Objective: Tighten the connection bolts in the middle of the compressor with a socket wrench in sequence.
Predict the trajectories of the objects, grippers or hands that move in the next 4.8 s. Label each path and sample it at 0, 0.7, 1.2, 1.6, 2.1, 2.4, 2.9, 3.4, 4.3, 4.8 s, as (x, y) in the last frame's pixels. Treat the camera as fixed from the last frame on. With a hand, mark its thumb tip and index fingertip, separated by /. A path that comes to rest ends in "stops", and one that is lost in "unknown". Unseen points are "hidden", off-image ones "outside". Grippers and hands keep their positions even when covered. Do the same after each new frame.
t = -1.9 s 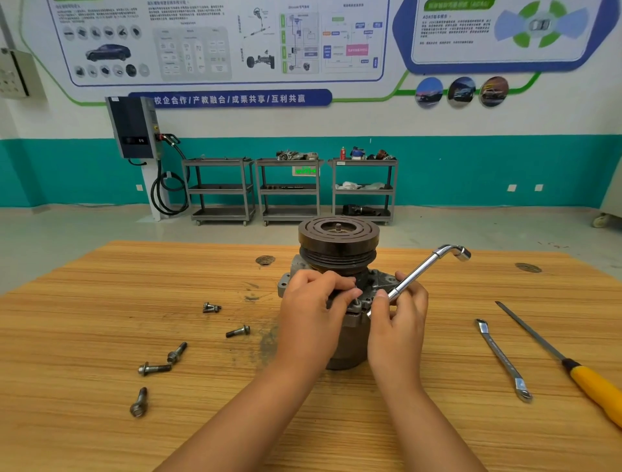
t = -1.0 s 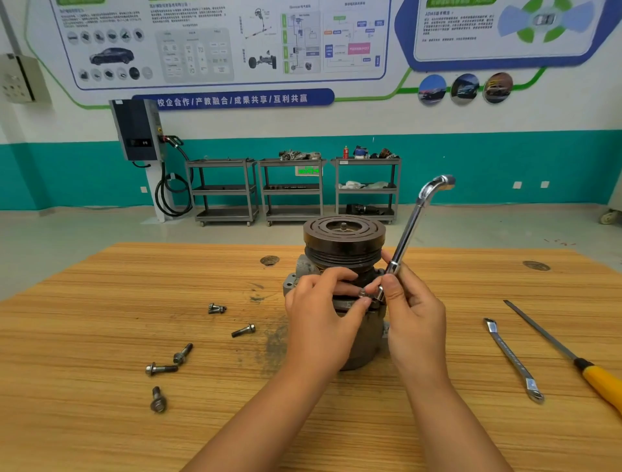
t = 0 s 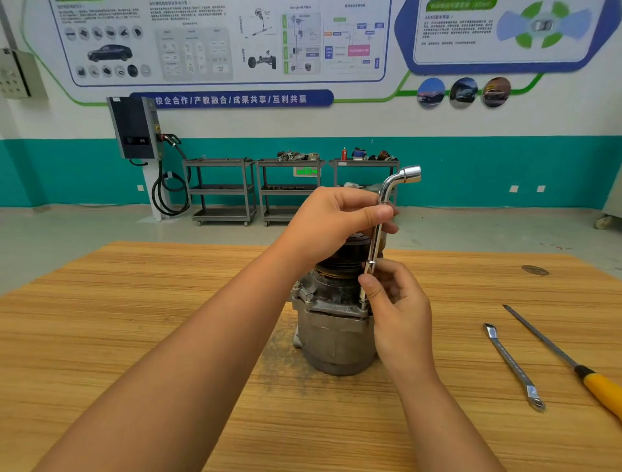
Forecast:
left hand: (384, 208)/(395, 208) (371, 202)/(385, 209) (377, 206)/(388, 215) (376, 206)/(386, 217) (377, 204)/(379, 213) (373, 205)/(384, 219) (392, 208)/(385, 225) (380, 210)/(375, 212) (384, 216)/(386, 217) (384, 198)/(378, 206)
right hand: (357, 271)/(363, 261) (368, 281)/(356, 277) (368, 285)/(359, 280) (361, 287)/(358, 286) (355, 289)/(359, 288) (368, 286)/(358, 279) (356, 288)/(362, 286) (363, 289)/(357, 282) (354, 293)/(360, 288) (356, 290)/(358, 290)

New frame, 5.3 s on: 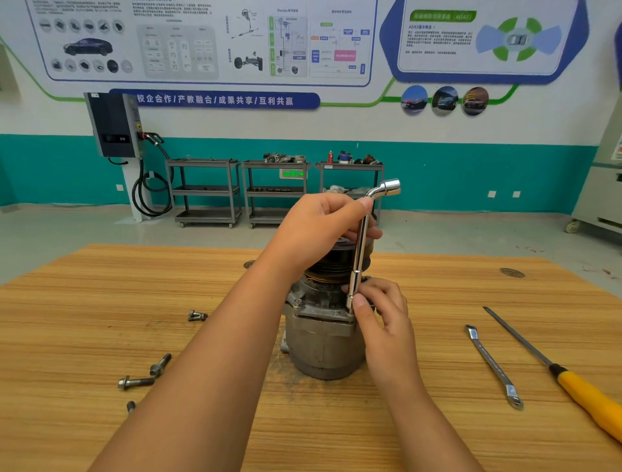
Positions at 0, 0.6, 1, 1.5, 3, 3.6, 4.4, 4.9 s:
left hand: (365, 199)/(372, 224) (371, 205)/(362, 214) (358, 201)/(373, 220) (373, 210)/(361, 223) (357, 194)/(374, 222) (357, 192)/(370, 217) (376, 211)/(360, 220) (368, 218)/(367, 233)
right hand: (349, 293)/(344, 289) (337, 300)/(349, 296) (349, 294)/(344, 289) (340, 296)/(350, 293) (341, 299)/(345, 296) (344, 297)/(344, 290) (337, 298)/(350, 295) (347, 294)/(345, 293)

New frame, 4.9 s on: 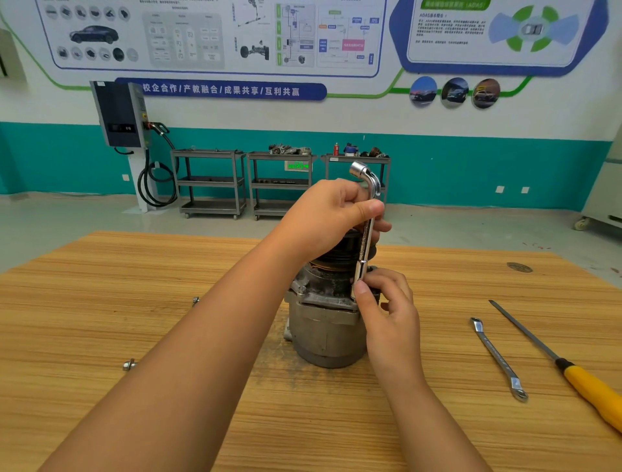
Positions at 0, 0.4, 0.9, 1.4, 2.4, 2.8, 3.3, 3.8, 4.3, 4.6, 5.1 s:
left hand: (376, 205)/(374, 220) (363, 196)/(373, 223) (392, 229)/(365, 220) (371, 216)/(380, 229) (377, 217)/(375, 231) (369, 212)/(377, 222) (375, 210)/(378, 223) (375, 214)/(373, 230) (380, 218)/(375, 236) (383, 226)/(369, 235) (365, 213)/(377, 227)
right hand: (352, 282)/(350, 281) (345, 284)/(352, 285) (344, 285)/(357, 287) (338, 291)/(358, 294) (340, 286)/(358, 289) (348, 284)/(351, 275) (346, 286)/(355, 283) (347, 287)/(355, 281) (346, 287)/(355, 284) (346, 286)/(356, 285) (353, 287)/(350, 281)

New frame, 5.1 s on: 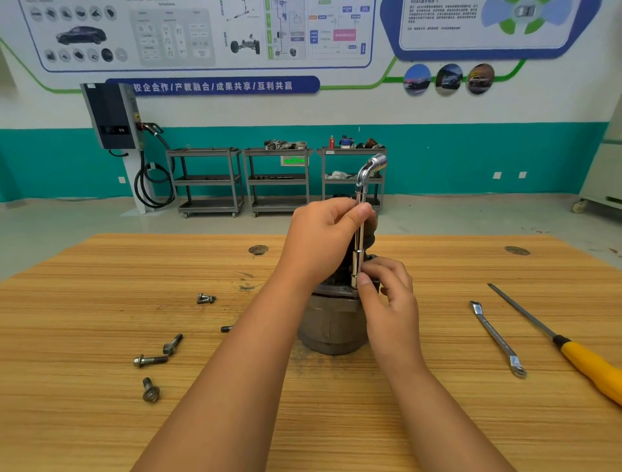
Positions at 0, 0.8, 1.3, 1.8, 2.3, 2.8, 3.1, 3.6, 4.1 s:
left hand: (362, 202)/(375, 215) (369, 207)/(372, 222) (379, 219)/(367, 221) (363, 208)/(375, 212) (360, 206)/(372, 215) (357, 204)/(375, 211) (368, 208)/(368, 219) (358, 203)/(372, 213) (364, 206)/(370, 215)
right hand: (353, 275)/(350, 269) (352, 274)/(350, 267) (342, 279)/(356, 272) (352, 275)/(351, 269) (351, 273)/(350, 262) (345, 278)/(353, 272) (341, 278)/(354, 272) (351, 275)/(352, 268) (345, 274)/(352, 265)

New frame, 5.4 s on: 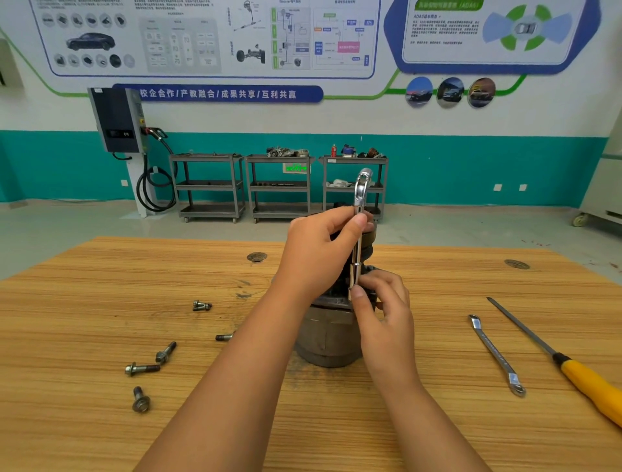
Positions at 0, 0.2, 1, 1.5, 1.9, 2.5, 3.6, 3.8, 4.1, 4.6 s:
L-shaped chrome socket wrench: (359, 235) (365, 236) (361, 235) (361, 232) (361, 233) (365, 232) (378, 235) (409, 215) (424, 227) (407, 228)
left hand: (358, 212)/(371, 213) (367, 217)/(372, 217) (370, 215)/(374, 220) (376, 176)/(397, 175) (368, 176)/(395, 179) (377, 178)/(397, 192) (363, 319)/(286, 266) (365, 315)/(289, 265) (350, 320)/(279, 256) (332, 325)/(293, 273)
right hand: (348, 286)/(347, 282) (344, 288)/(350, 284) (344, 288)/(348, 284) (340, 288)/(349, 286) (342, 288)/(348, 282) (348, 286)/(341, 280) (358, 273)/(345, 271) (387, 256)/(371, 261) (396, 271)/(377, 278) (385, 278)/(368, 285)

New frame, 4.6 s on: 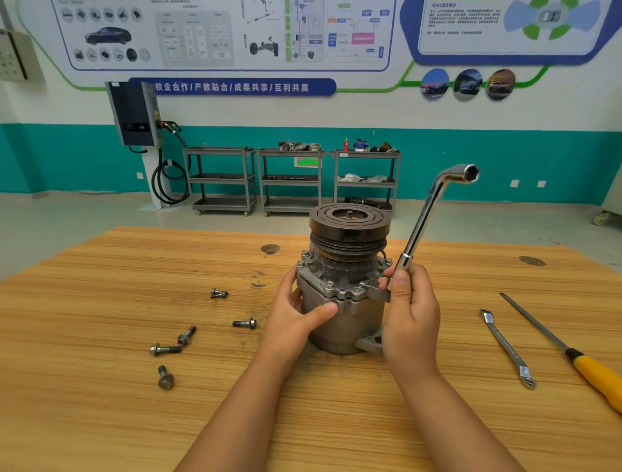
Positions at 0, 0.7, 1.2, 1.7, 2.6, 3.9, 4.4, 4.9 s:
L-shaped chrome socket wrench: (422, 220) (396, 230) (403, 225) (408, 236) (408, 238) (396, 233) (376, 232) (344, 213)
short steel flange bolt: (219, 292) (219, 292) hidden hidden (278, 279) (351, 285) (347, 285) (343, 284)
left hand: (345, 314)/(307, 263) (279, 273)/(282, 256) (231, 290)/(225, 272) (214, 296)/(226, 290) (273, 263)/(276, 262) (346, 284)/(348, 277) (381, 229)/(379, 221) (345, 199)/(348, 188)
right hand: (399, 269)/(382, 275) (379, 274)/(366, 281) (379, 275)/(365, 283) (382, 278)/(365, 287) (381, 278)/(363, 287) (377, 275)/(364, 284) (360, 273)/(354, 275) (353, 260)/(344, 250)

